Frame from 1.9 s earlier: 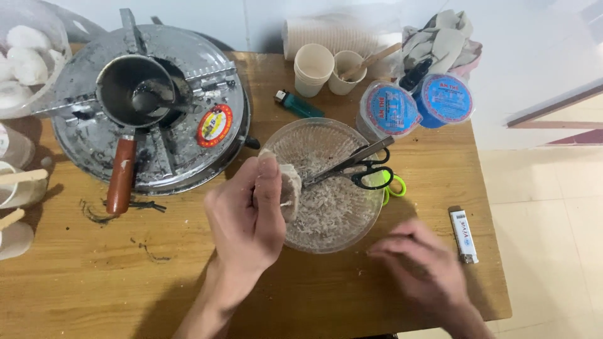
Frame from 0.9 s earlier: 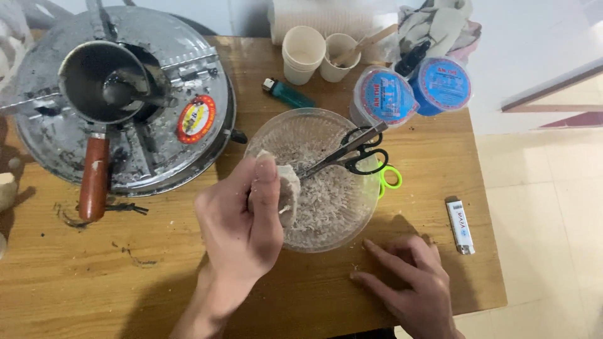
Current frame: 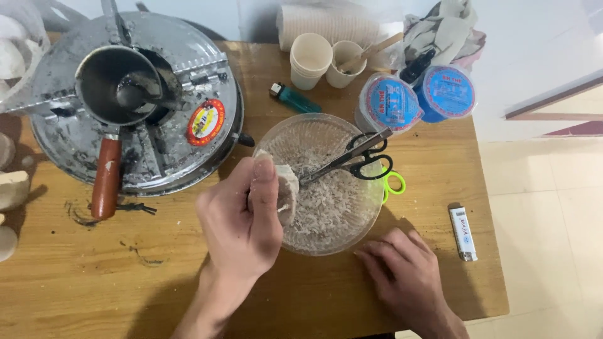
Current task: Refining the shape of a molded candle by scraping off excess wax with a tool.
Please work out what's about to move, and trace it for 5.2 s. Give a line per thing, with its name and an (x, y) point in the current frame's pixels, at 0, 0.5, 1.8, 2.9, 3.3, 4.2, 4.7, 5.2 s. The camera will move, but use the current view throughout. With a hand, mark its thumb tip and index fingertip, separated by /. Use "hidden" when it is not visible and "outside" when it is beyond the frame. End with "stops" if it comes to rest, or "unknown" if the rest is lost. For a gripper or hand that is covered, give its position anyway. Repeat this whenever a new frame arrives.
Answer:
gray-white molded candle with wick: (281, 193) (274, 189) (290, 148) (303, 161) (317, 174) stops
metal craft knife: (348, 156) (333, 169) (344, 171) (379, 172) (362, 187) (360, 178) stops
left hand: (263, 168)/(262, 209) (253, 164)/(259, 204) (283, 166)/(290, 129) (305, 184)/(303, 152) (318, 200)/(322, 167) (317, 192)/(318, 168) stops
right hand: (359, 249)/(366, 251) (322, 179)/(338, 184) (340, 163)/(358, 171) (392, 180)/(388, 167) (372, 194)/(361, 180) (366, 183)/(368, 177) (362, 181)/(366, 174) (361, 181)/(365, 177)

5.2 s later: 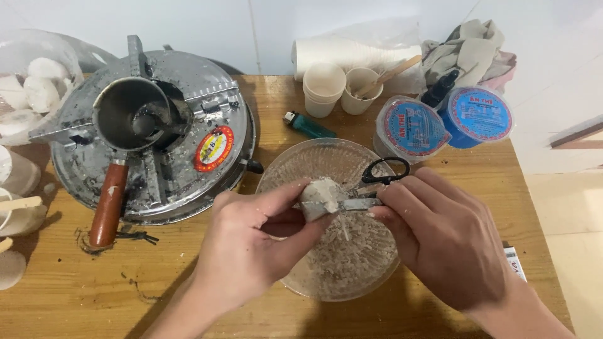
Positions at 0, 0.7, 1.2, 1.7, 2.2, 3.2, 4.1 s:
metal craft knife: (371, 202) (370, 199) (371, 196) (371, 206) (372, 203) (375, 201) (400, 194)
left hand: (328, 221)/(325, 197) (325, 220)/(316, 193) (332, 228)/(322, 218) (333, 227)/(325, 191) (336, 218)/(327, 208) (335, 215)/(320, 225) (338, 226)/(330, 184)
right hand: (376, 209)/(382, 205) (373, 206)/(378, 202) (376, 203)/(381, 203) (374, 213)/(383, 214) (371, 209)/(382, 212) (377, 204)/(381, 203) (409, 206)/(407, 198)

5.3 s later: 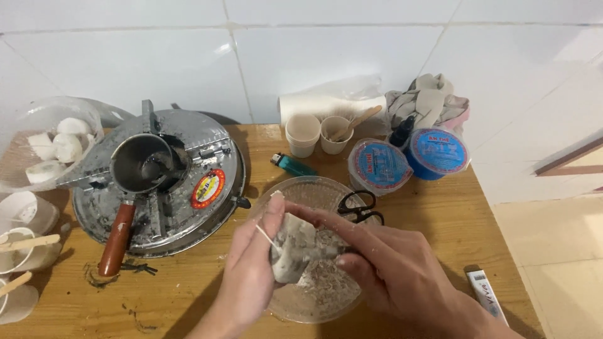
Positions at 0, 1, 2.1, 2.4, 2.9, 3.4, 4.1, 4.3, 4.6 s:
gray-white molded candle with wick: (293, 249) (294, 270) (296, 268) (296, 265) (290, 267) (290, 265) (292, 261) (293, 260) (286, 262)
metal craft knife: (346, 251) (330, 266) (327, 265) (324, 259) (331, 276) (322, 271) (322, 266) (323, 263) (330, 262)
left hand: (279, 198)/(316, 221) (272, 222)/(307, 251) (263, 235)/(296, 250) (271, 258)/(280, 256) (265, 215)/(302, 252) (248, 225)/(301, 250) (262, 263)/(268, 246) (257, 254)/(292, 237) (243, 224)/(300, 241)
right hand: (344, 257)/(315, 209) (327, 271)/(307, 226) (324, 270)/(303, 230) (323, 263)/(298, 228) (329, 283)/(305, 226) (321, 279)/(303, 227) (324, 271)/(308, 231) (324, 269)/(302, 228) (329, 268)/(299, 221)

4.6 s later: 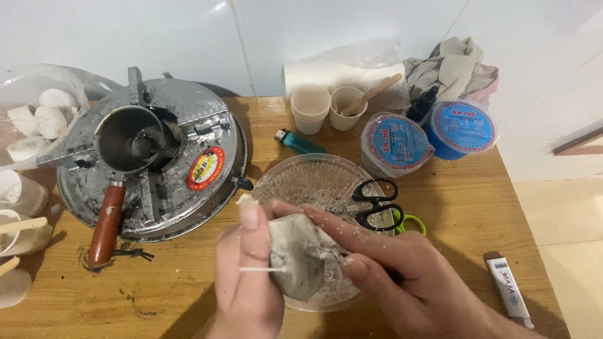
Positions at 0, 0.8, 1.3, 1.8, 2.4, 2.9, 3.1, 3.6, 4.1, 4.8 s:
gray-white molded candle with wick: (296, 254) (298, 259) (300, 263) (300, 261) (299, 259) (298, 256) (306, 262) (309, 266) (301, 263) (297, 265)
metal craft knife: (348, 257) (336, 263) (340, 253) (341, 268) (332, 262) (340, 260) (349, 267) (350, 268) (340, 263) (349, 258)
left hand: (246, 212)/(311, 229) (258, 205)/(307, 231) (251, 215)/(309, 230) (261, 199)/(313, 223) (261, 226)/(268, 216) (247, 201)/(317, 242) (277, 199)/(311, 241) (293, 200)/(302, 253) (258, 209)/(322, 239) (262, 194)/(319, 233)
right hand: (347, 264)/(311, 208) (336, 270)/(315, 218) (333, 257)/(298, 217) (337, 273)/(307, 216) (332, 270)/(313, 221) (340, 270)/(318, 212) (346, 272)/(316, 212) (346, 271)/(314, 218) (336, 267)/(316, 217) (342, 266)/(304, 208)

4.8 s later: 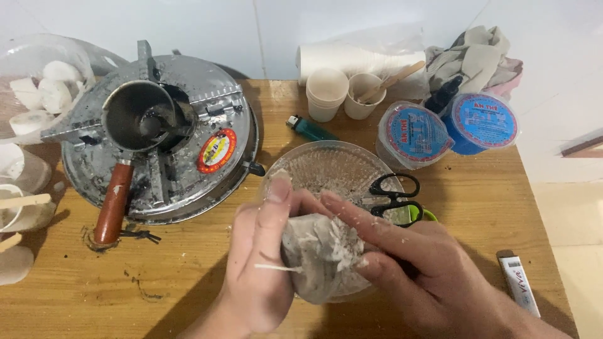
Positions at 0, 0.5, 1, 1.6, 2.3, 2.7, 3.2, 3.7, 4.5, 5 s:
gray-white molded candle with wick: (313, 255) (310, 256) (310, 252) (310, 252) (310, 249) (300, 231) (303, 222) (323, 210) (326, 224) (328, 225)
metal craft knife: (371, 251) (358, 258) (356, 251) (360, 259) (366, 253) (369, 225) (395, 232) (396, 221) (390, 233) (383, 218)
left hand: (279, 180)/(335, 224) (278, 186)/(333, 231) (278, 187)/(318, 238) (285, 182)/(315, 228) (296, 176)/(319, 229) (278, 166)/(310, 223) (262, 139)/(321, 197) (339, 136)/(337, 227) (328, 156)/(336, 227) (317, 158)/(310, 226)
right hand: (364, 259)/(323, 197) (354, 264)/(326, 209) (368, 250)/(333, 196) (362, 270)/(337, 205) (360, 258)/(339, 199) (374, 236)/(367, 210) (400, 243)/(373, 202) (381, 233)/(350, 168) (383, 241)/(342, 176) (370, 227)/(339, 178)

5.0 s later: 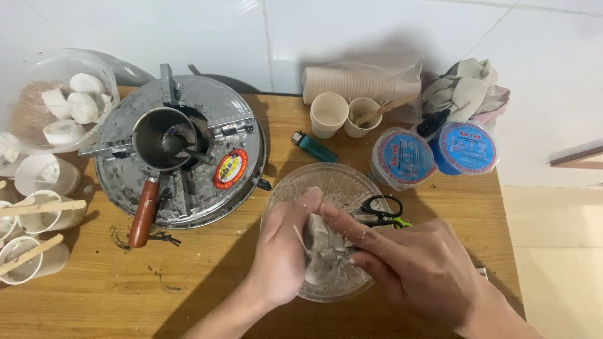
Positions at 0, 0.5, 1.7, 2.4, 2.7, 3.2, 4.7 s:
gray-white molded candle with wick: (322, 248) (324, 253) (325, 258) (319, 244) (313, 238) (318, 241) (297, 204)
metal craft knife: (365, 247) (365, 259) (362, 263) (346, 236) (349, 244) (344, 228) (363, 226)
left hand: (316, 191)/(308, 248) (314, 191)/(320, 241) (302, 202)/(327, 264) (309, 227)/(298, 195) (293, 184)/(335, 218) (286, 207)/(311, 240) (292, 169)/(276, 243)
right hand: (355, 252)/(332, 213) (359, 261)/(331, 205) (355, 264)/(327, 211) (345, 240)/(317, 201) (345, 248)/(333, 240) (345, 233)/(311, 201) (332, 240)/(364, 214)

